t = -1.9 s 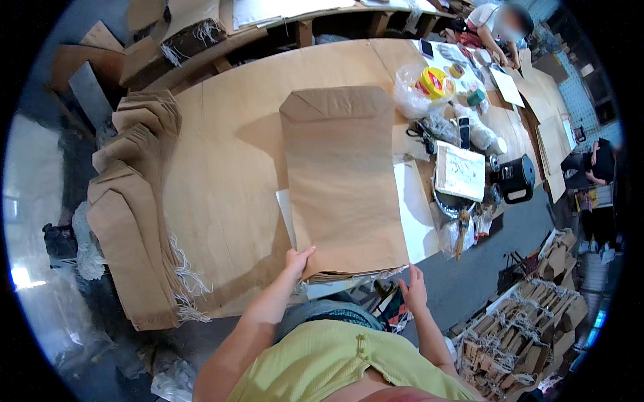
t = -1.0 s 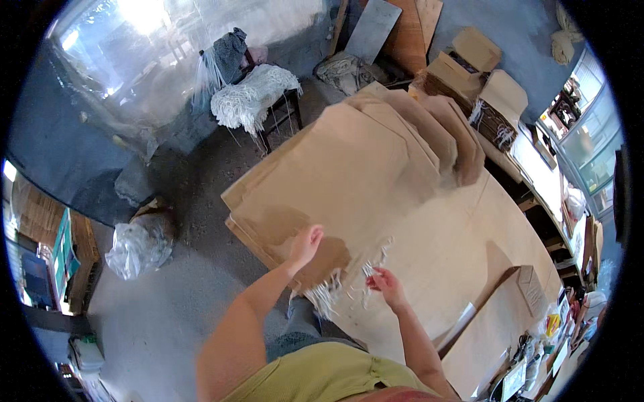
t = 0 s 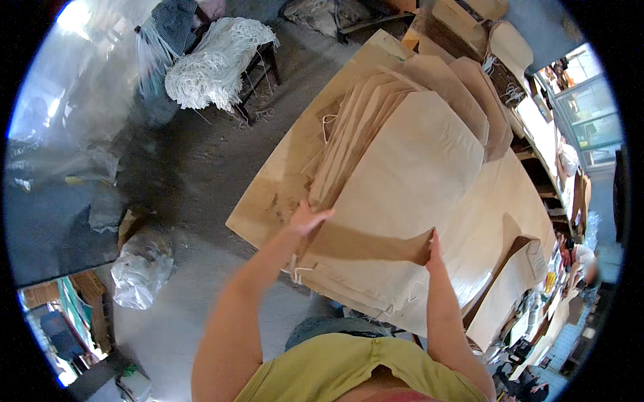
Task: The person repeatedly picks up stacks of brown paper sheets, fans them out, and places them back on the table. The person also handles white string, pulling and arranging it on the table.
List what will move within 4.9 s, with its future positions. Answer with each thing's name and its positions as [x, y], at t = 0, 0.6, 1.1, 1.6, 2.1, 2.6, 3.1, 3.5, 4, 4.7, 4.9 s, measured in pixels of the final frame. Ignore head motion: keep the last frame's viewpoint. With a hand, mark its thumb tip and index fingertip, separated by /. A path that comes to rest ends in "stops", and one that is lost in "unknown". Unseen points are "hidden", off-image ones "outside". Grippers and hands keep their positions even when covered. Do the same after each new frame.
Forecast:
stack of brown paper bags: [387, 201] [461, 235] [554, 360] [546, 376] [505, 365] [464, 383] [424, 326] [423, 349] outside [473, 378] [494, 399]
left hand: [331, 212]/[306, 205] [351, 174]/[336, 160] [449, 368]/[461, 357] [437, 334]/[465, 310] [399, 327]/[421, 313] [397, 337]/[435, 325] [325, 350]/[296, 317] [248, 304]/[267, 266] [290, 256]/[308, 231] [408, 336]/[423, 325] [400, 341]/[415, 330]
right hand: [435, 229]/[424, 233] [422, 227]/[419, 230] [362, 273]/[361, 272] [410, 354]/[415, 343] [466, 335]/[481, 328] [467, 345]/[489, 331] [466, 347]/[491, 330] [445, 350]/[474, 329] [433, 345]/[454, 318] [467, 355]/[482, 345] [463, 356]/[470, 350]

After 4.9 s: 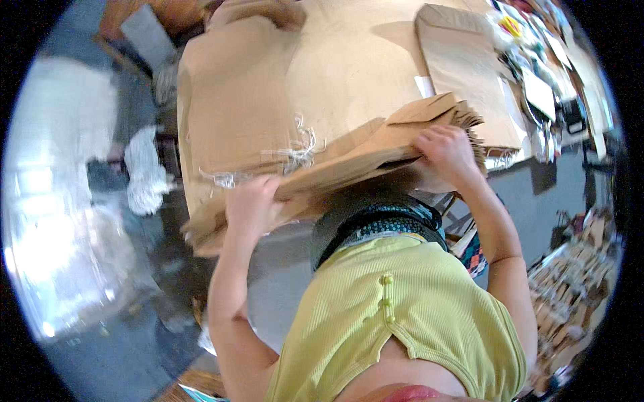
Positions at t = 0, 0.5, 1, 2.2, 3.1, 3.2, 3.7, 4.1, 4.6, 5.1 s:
stack of brown paper bags: [342, 169] [370, 164] [367, 156] [374, 160] [376, 160] [378, 162] [370, 168] [370, 172] [367, 168] [361, 161]
left hand: [282, 201]/[276, 183] [347, 192]/[335, 133] [353, 185]/[329, 131] [368, 182]/[354, 133] [369, 182]/[347, 127] [369, 182]/[347, 127] [365, 183]/[347, 130] [363, 183]/[346, 135] [358, 183]/[342, 142] [363, 178]/[348, 144]
right hand: [421, 158]/[418, 144] [477, 99]/[463, 89] [436, 89]/[417, 83] [437, 116]/[416, 114] [451, 160]/[456, 154] [452, 160]/[456, 155] [458, 155]/[458, 154] [466, 135]/[446, 130] [436, 128]/[422, 126] [430, 164]/[417, 104]

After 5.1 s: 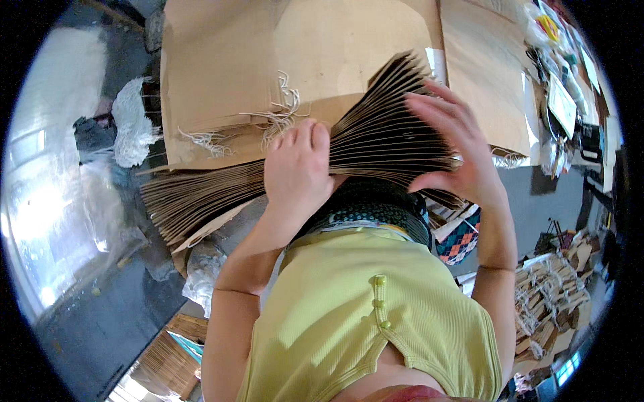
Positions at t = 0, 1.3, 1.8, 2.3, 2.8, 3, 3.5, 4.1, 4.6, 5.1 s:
stack of brown paper bags: [337, 151] [260, 173] [253, 155] [260, 160] [266, 164] [264, 159] [300, 157] [282, 160] [264, 168] [305, 156]
left hand: [338, 169]/[324, 131] [283, 242]/[279, 238] [259, 199]/[251, 195] [267, 209]/[259, 205] [285, 239]/[282, 233] [293, 254]/[298, 245] [258, 210]/[261, 204] [191, 188]/[202, 170] [149, 173]/[164, 149] [266, 182]/[263, 146]
right hand: [416, 178]/[417, 102] [308, 116]/[307, 101] [329, 140]/[322, 124] [304, 144]/[310, 119] [313, 128]/[318, 113] [312, 116]/[320, 104] [321, 137]/[322, 119] [310, 179]/[290, 143] [297, 177]/[285, 146] [389, 166]/[395, 132]

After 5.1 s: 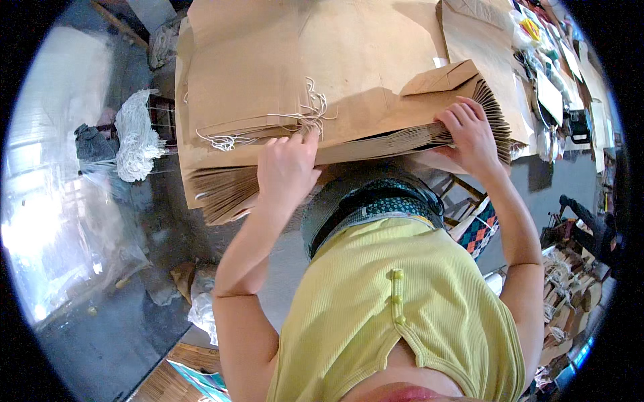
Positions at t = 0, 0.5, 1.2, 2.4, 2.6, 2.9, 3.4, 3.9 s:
stack of brown paper bags: [357, 139] [391, 132] [408, 128] [412, 125] [405, 131] [405, 130] [419, 128] [420, 124]
left hand: [313, 170]/[314, 131] [346, 156]/[353, 113] [398, 152]/[395, 90] [407, 152]/[388, 83] [408, 150]/[394, 92] [393, 146]/[380, 116] [401, 146]/[387, 107] [401, 146]/[389, 107]
right hand: [432, 146]/[436, 115] [403, 148]/[403, 114] [469, 100]/[445, 89] [459, 180]/[465, 143] [450, 189]/[472, 146] [466, 177]/[494, 151] [471, 175]/[479, 167] [468, 167]/[476, 150]

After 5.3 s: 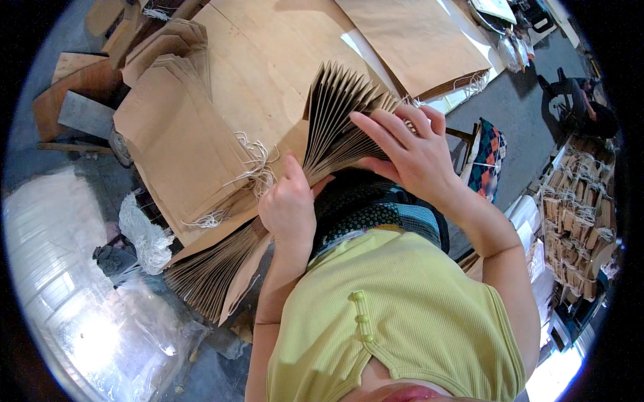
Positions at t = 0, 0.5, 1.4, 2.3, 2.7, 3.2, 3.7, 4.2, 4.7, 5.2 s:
stack of brown paper bags: [317, 156] [313, 159] [267, 218] [294, 223] [336, 181] [362, 19] outside outside outside outside
stack of brown paper bags: [181, 141] [181, 141] [181, 141] [181, 141] [181, 141] [181, 141] [181, 141] [181, 141] [181, 141] [158, 166]
left hand: [326, 177]/[288, 157] [328, 177]/[289, 165] [284, 221]/[247, 189] [324, 157]/[328, 153] [280, 127]/[289, 126] [306, 22]/[312, 32] [335, 20]/[330, 36] [365, 26]/[361, 37] [279, 100]/[279, 101] [163, 189]/[170, 196]
right hand: [367, 160]/[367, 125] [361, 160]/[357, 124] [355, 159]/[330, 133] [383, 225]/[358, 203] [443, 183]/[412, 155] [487, 46]/[476, 40] [450, 40]/[449, 54] [448, 19]/[449, 24] outside [262, 124]/[268, 117]

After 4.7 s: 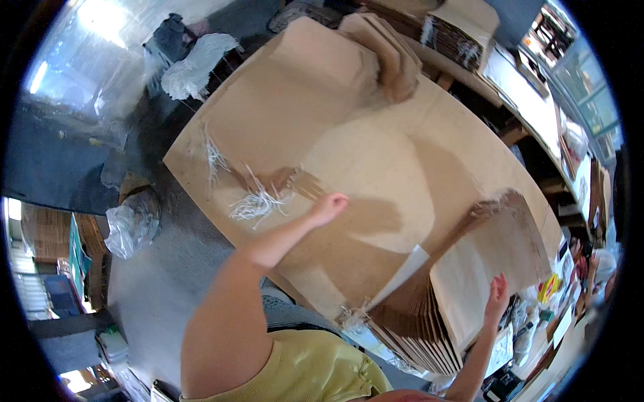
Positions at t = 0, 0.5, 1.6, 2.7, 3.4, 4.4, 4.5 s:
stack of brown paper bags: [287, 111] [291, 111] [277, 115] [218, 193] [257, 188] [268, 197] [263, 198]
thin bunch of brown paper bags: hidden hidden [342, 35] [342, 35] [297, 76] [283, 61] [276, 56]
left hand: [344, 203]/[345, 200] [242, 93]/[238, 98] [259, 96]/[259, 93] [247, 161]/[260, 163] [289, 70]/[288, 69] [285, 83]/[282, 80] [279, 80]/[277, 77]
right hand: [491, 283]/[498, 275] [317, 193]/[327, 193] [314, 216]/[330, 209] [283, 227]/[277, 197] [275, 239]/[286, 231] [275, 250]/[282, 242] [275, 250]/[282, 242]

